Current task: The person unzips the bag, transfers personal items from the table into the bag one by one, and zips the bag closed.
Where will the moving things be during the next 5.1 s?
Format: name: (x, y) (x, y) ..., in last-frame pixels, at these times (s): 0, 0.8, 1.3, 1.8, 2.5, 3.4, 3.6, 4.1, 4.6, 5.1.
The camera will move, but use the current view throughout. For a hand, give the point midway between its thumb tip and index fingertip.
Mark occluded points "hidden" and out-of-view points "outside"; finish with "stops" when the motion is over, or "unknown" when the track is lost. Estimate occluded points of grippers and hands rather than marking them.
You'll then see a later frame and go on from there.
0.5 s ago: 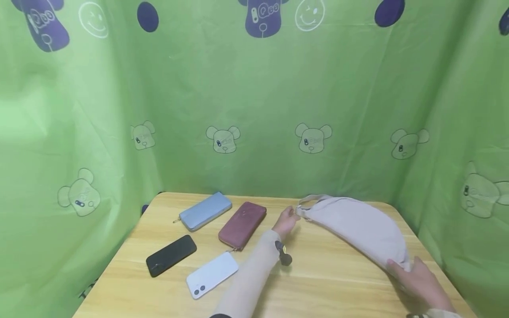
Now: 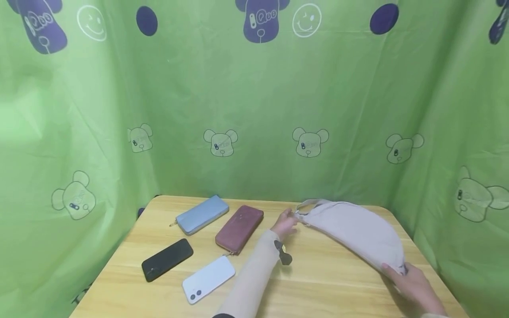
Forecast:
pale lilac crescent bag: (355, 231) (356, 234) (354, 235) (344, 234) (328, 229) (315, 228) stops
left hand: (307, 213) (311, 219) (308, 225) (302, 235) (291, 230) (283, 236) stops
right hand: (402, 261) (411, 256) (408, 253) (399, 247) (387, 238) unknown

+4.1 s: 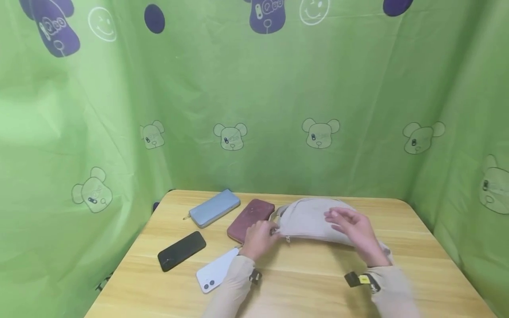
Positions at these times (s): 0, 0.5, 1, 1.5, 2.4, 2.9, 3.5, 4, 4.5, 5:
right hand: (342, 211) (312, 230) (303, 241) (302, 239) (300, 241) (302, 241) stops

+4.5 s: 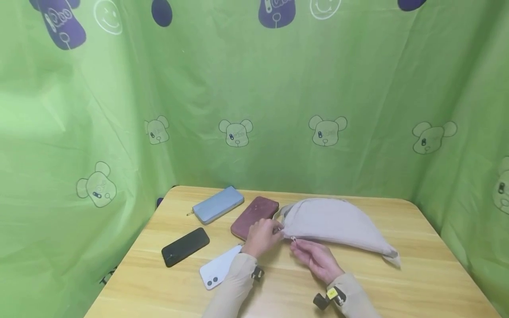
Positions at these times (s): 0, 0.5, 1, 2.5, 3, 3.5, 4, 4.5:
right hand: (309, 239) (310, 240) (310, 240) (316, 238) (317, 237) stops

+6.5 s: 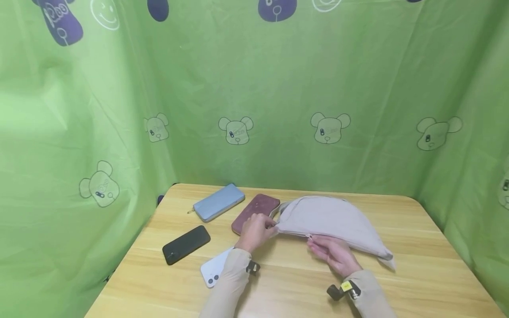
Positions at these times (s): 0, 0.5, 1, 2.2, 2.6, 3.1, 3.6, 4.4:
right hand: (325, 235) (327, 236) (327, 235) (331, 235) (331, 235) (332, 236) stops

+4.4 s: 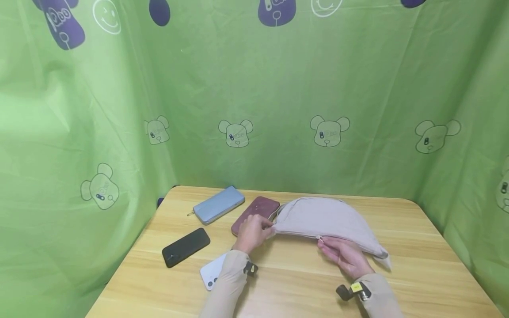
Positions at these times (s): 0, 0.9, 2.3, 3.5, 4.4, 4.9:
right hand: (335, 238) (337, 238) (343, 238) (347, 238) stops

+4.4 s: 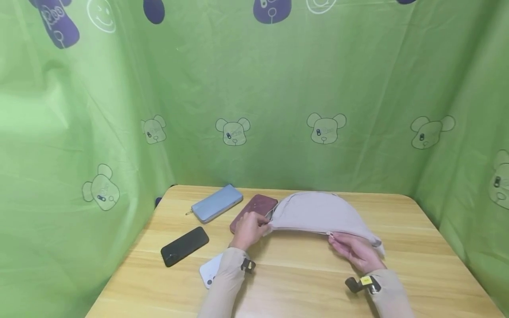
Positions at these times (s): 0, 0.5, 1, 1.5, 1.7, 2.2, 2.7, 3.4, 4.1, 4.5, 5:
right hand: (346, 234) (347, 234) (347, 234) (348, 233) (350, 234) (353, 233) (355, 233) stops

